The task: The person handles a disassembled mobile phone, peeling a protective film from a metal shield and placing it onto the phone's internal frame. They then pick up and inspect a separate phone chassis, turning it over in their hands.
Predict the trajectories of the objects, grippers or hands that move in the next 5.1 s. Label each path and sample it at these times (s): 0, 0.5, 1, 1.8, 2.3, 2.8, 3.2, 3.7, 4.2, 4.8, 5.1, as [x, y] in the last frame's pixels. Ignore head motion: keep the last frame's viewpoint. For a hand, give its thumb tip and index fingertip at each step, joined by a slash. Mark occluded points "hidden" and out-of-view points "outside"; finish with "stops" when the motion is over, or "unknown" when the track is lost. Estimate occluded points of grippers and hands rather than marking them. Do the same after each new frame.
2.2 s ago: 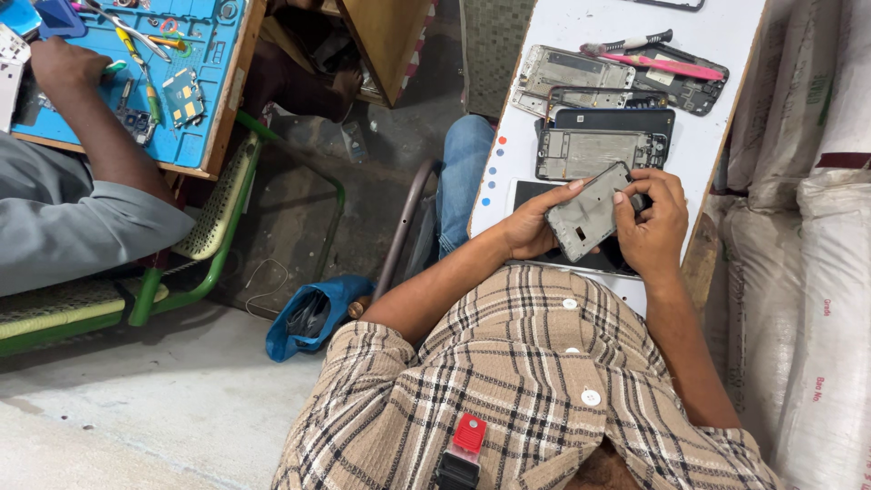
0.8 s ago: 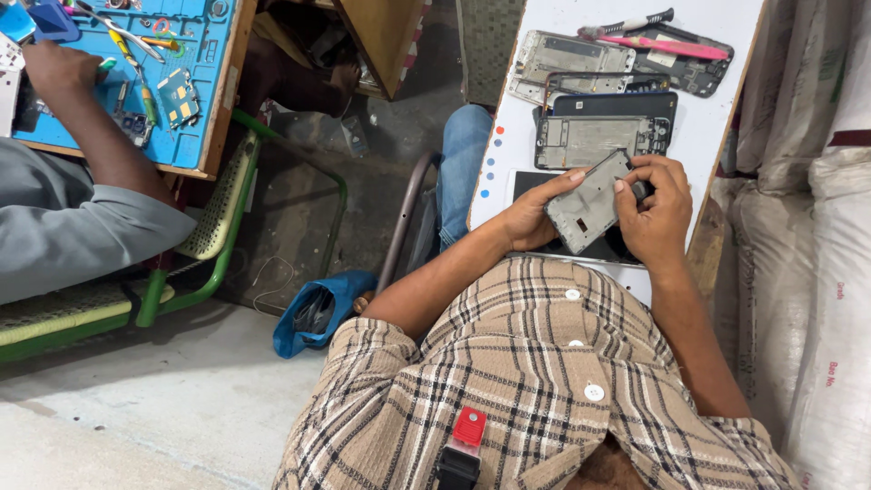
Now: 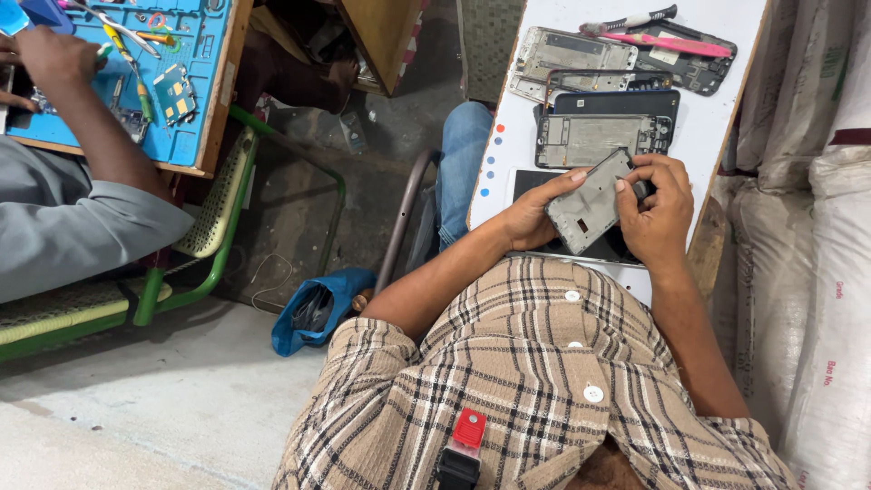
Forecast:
light grey metal phone mid-frame: [593, 201] [597, 201] [595, 200] [591, 200] [595, 200] [604, 198] [612, 195] [613, 184] [575, 87] [657, 89] [619, 86]
left hand: [578, 174]/[606, 174] [580, 175]/[608, 173] [579, 174]/[609, 173] [580, 173]/[607, 171] [578, 173]/[612, 171] [583, 182]/[607, 166] [585, 203]/[615, 161] [573, 192]/[618, 164] [570, 157]/[548, 75] [603, 135]/[631, 65] unknown
right hand: [620, 181]/[629, 181] [621, 183]/[629, 182] [620, 182]/[630, 182] [620, 181]/[629, 181] [623, 182]/[631, 180] [629, 178]/[637, 178] [637, 179]/[643, 176] [659, 174]/[661, 173] [629, 189]/[634, 187] [623, 184]/[629, 185] [621, 184]/[629, 185]

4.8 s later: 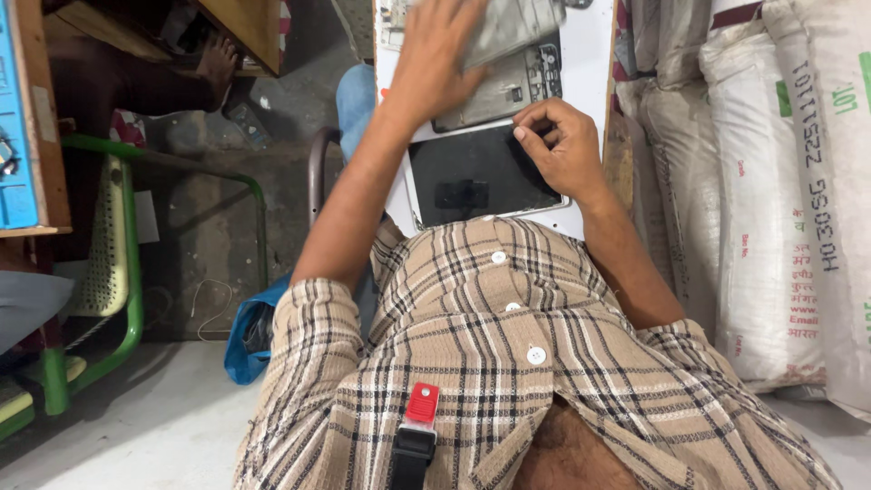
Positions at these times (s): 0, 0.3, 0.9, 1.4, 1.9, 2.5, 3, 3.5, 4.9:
light grey metal phone mid-frame: [501, 24] [461, 35] stops
dark-edged phone chassis with grey metal plate: [493, 90] [493, 90] [493, 90] [471, 102] [475, 108] [501, 127] [494, 131] [488, 132] [478, 128]
right hand: [518, 129]/[525, 127] [516, 129]/[524, 128] [514, 131]/[522, 131] [540, 118]/[545, 116] [543, 121]/[549, 120] [522, 132]/[528, 126] [529, 130]/[535, 123] [550, 125]/[548, 118] [504, 136]/[504, 128]

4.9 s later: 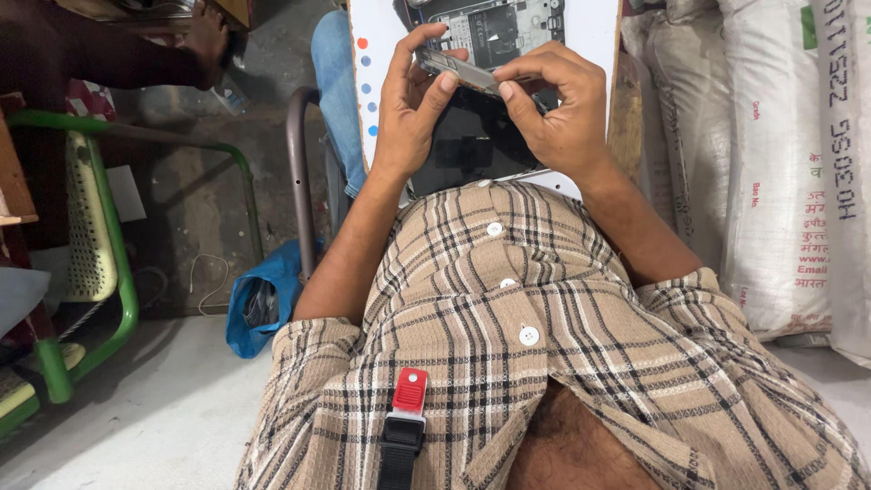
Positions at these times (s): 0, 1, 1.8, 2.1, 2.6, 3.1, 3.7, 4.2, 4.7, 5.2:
left hand: [454, 78]/[439, 29] [458, 82]/[440, 30] [467, 88]/[456, 42] [460, 88]/[446, 41] stops
right hand: [502, 82]/[502, 72] [497, 82]/[497, 78] [503, 88]/[499, 81] [499, 81]/[498, 77] [499, 83]/[494, 77] [496, 81]/[487, 44] [495, 79]/[497, 8] [498, 85]/[493, 17] [498, 84]/[493, 15] [498, 85]/[503, 19]

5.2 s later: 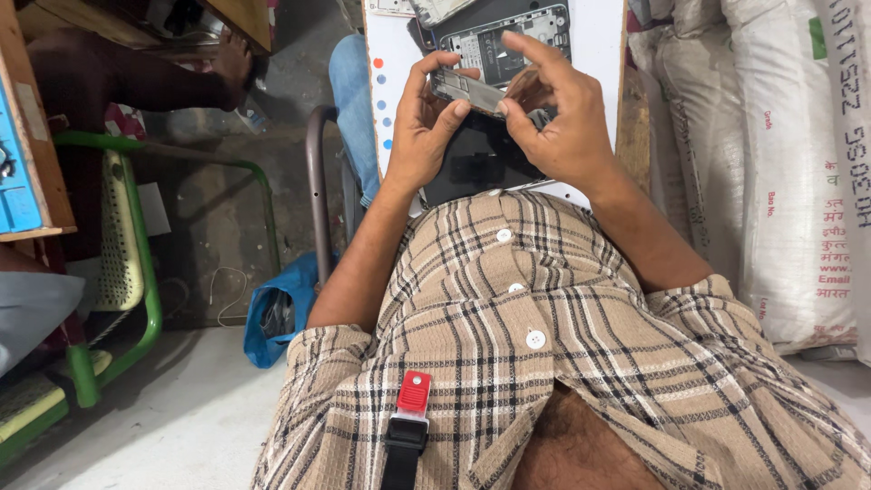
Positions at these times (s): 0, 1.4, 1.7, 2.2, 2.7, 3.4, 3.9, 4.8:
left hand: [467, 105]/[454, 58] [466, 104]/[441, 46] [466, 104]/[444, 48] stops
right hand: [504, 103]/[506, 41] [520, 108]/[519, 98] [514, 103]/[516, 91] [509, 102]/[513, 90] stops

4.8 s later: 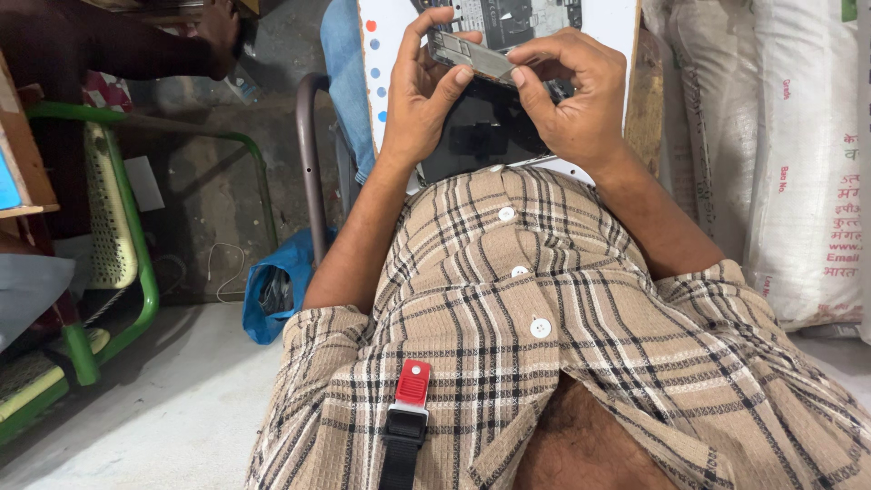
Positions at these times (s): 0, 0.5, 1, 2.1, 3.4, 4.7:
dark-edged phone chassis with grey metal plate: [482, 63] [464, 55] [481, 63] [486, 66] [481, 62] [480, 75]
left hand: [470, 71]/[447, 12] [462, 73]/[436, 15] [473, 75]/[454, 21] [482, 80]/[462, 21] [470, 76]/[449, 17] [476, 108]/[445, 25]
right hand: [516, 65]/[516, 52] [508, 69]/[510, 57] [515, 72]/[511, 61] [518, 75]/[515, 67] [511, 71]/[515, 40] [508, 96]/[513, 73]

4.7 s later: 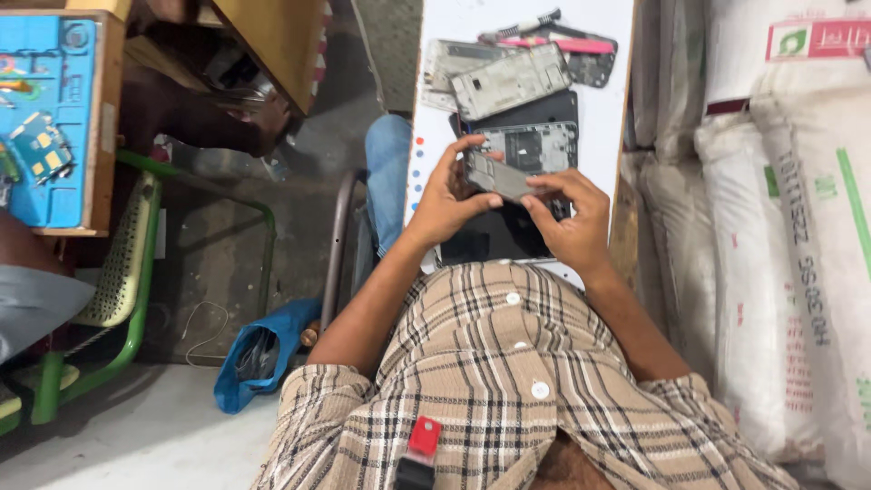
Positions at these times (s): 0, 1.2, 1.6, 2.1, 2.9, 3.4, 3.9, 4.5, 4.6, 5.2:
right hand: [526, 199]/[532, 183] [515, 198]/[523, 193] [515, 199]/[522, 189] [512, 201]/[526, 192] [514, 199]/[522, 198] [518, 200]/[523, 196] [514, 198]/[520, 195] [508, 200]/[518, 198] stops

